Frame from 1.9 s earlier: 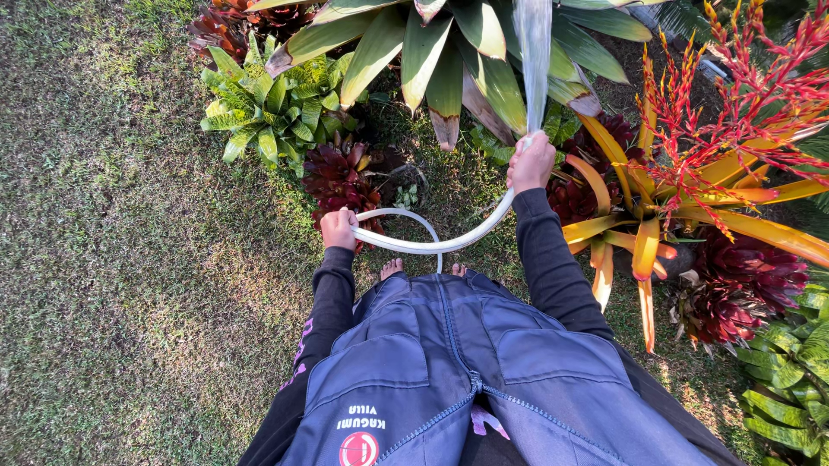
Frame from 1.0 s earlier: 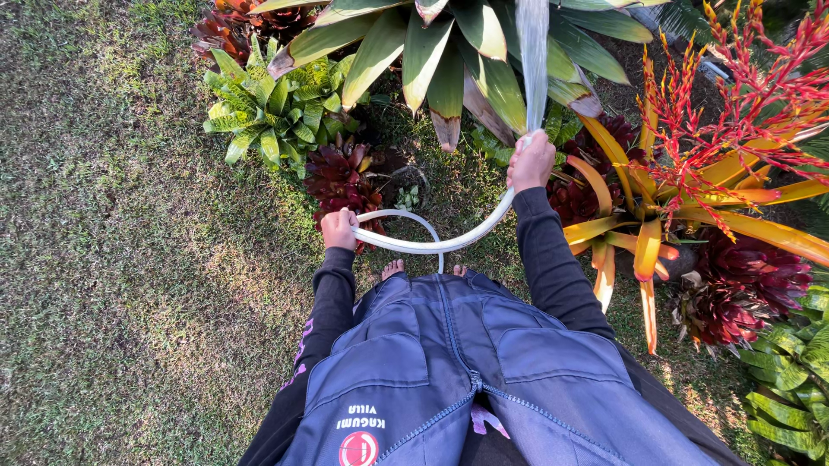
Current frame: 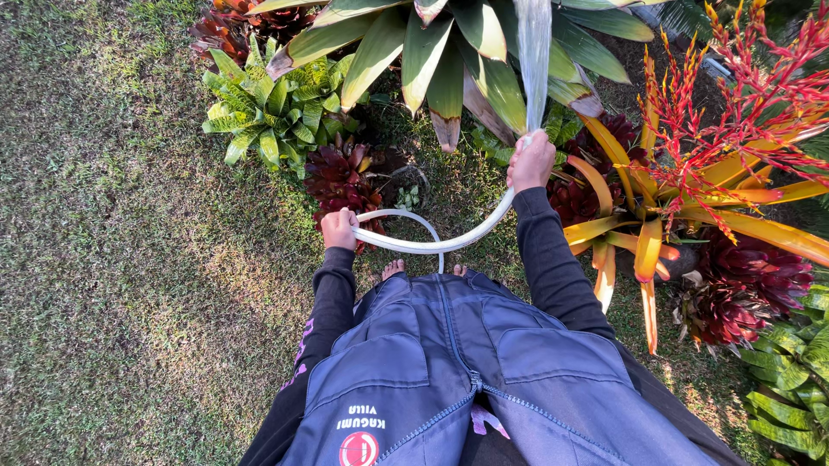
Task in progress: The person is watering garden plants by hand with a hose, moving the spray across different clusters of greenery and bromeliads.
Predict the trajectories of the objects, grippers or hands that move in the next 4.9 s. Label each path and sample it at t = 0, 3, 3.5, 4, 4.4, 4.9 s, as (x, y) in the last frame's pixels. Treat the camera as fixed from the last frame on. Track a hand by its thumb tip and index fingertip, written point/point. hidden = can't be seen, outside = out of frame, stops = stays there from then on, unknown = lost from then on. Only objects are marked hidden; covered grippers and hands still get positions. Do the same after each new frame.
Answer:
white garden hose: (438, 247) (439, 249) (443, 249) (451, 247) (458, 249) (463, 248)

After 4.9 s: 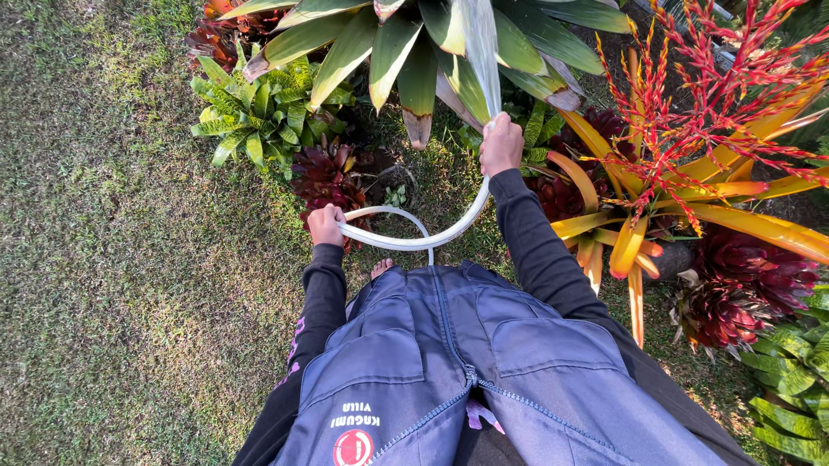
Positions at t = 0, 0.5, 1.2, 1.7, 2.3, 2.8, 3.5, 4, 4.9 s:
white garden hose: (426, 243) (423, 243) (413, 245) (409, 246) (414, 248) (431, 253) (441, 256) (423, 248) (403, 245)
left hand: (330, 204)/(341, 223) (327, 203)/(339, 222) (318, 204)/(329, 225) (316, 198)/(326, 219) (324, 195)/(332, 216) (340, 195)/(349, 218) (344, 202)/(356, 223) (328, 188)/(340, 212) (310, 192)/(324, 215)
right hand: (506, 114)/(486, 137) (505, 116)/(484, 138) (501, 123)/(482, 142) (499, 128)/(481, 148) (501, 132)/(483, 152) (518, 133)/(501, 153) (525, 133)/(509, 154) (512, 132)/(494, 154) (494, 125)/(476, 146)

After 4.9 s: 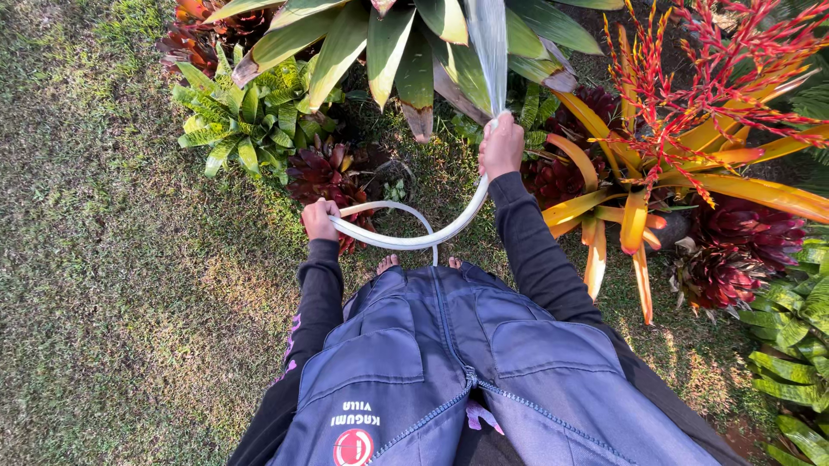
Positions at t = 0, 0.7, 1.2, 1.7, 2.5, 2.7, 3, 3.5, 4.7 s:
white garden hose: (422, 242) (421, 237) (420, 237) (420, 236) (420, 235) (420, 233) (420, 229) (420, 218) (419, 213)
right hand: (508, 114)/(490, 137) (504, 100)/(485, 126) (501, 101)/(485, 124) (501, 100)/(484, 123) (503, 96)/(483, 121) (504, 92)/(483, 119) (503, 79)/(481, 108) (500, 65)/(479, 93) (490, 69)/(472, 86)

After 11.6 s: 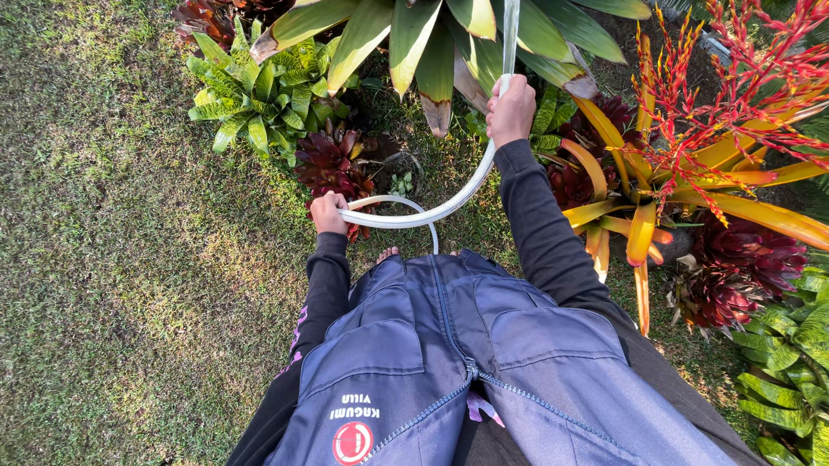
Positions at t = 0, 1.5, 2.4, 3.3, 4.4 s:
white garden hose: (430, 216) (438, 245) (475, 283) (469, 305) (570, 363)
left hand: (331, 195)/(340, 213) (348, 191)/(357, 211) (416, 196)/(414, 219) (409, 224)/(412, 243) (505, 288)/(505, 307)
right hand: (518, 78)/(499, 94) (517, 123)/(503, 151) (547, 206)/(532, 230) (549, 231)/(538, 247) (629, 274)/(617, 299)

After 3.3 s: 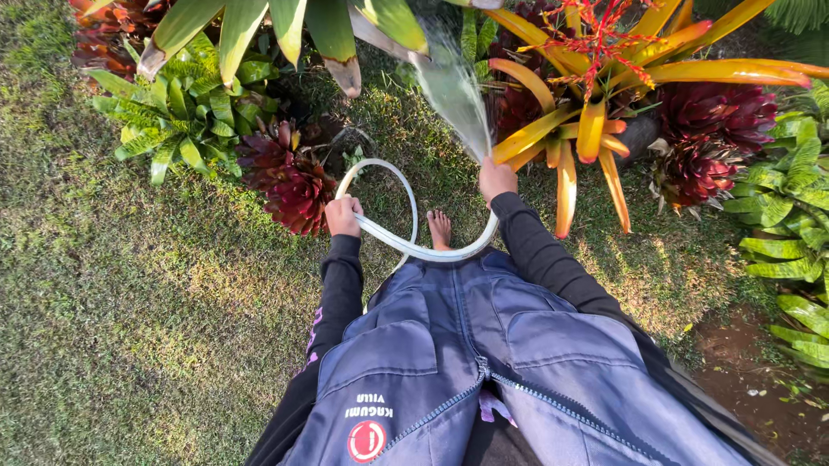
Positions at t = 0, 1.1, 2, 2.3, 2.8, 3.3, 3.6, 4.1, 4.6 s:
white garden hose: (434, 255) (549, 280) (550, 286) (545, 287) (539, 290) (534, 288) (533, 293) (538, 294) (555, 301)
left hand: (348, 194)/(359, 212) (461, 227)/(468, 246) (458, 251)/(469, 265) (451, 251)/(462, 266) (443, 261)/(455, 274) (436, 268)/(449, 281) (432, 272)/(447, 284) (435, 277)/(450, 288) (450, 290)/(465, 301)
right hand: (491, 158)/(488, 177) (583, 175)/(580, 204) (575, 174)/(574, 200) (576, 175)/(574, 202) (558, 177)/(560, 200) (552, 170)/(555, 192) (549, 174)/(549, 196) (548, 177)/(549, 199) (550, 190)/(556, 211)

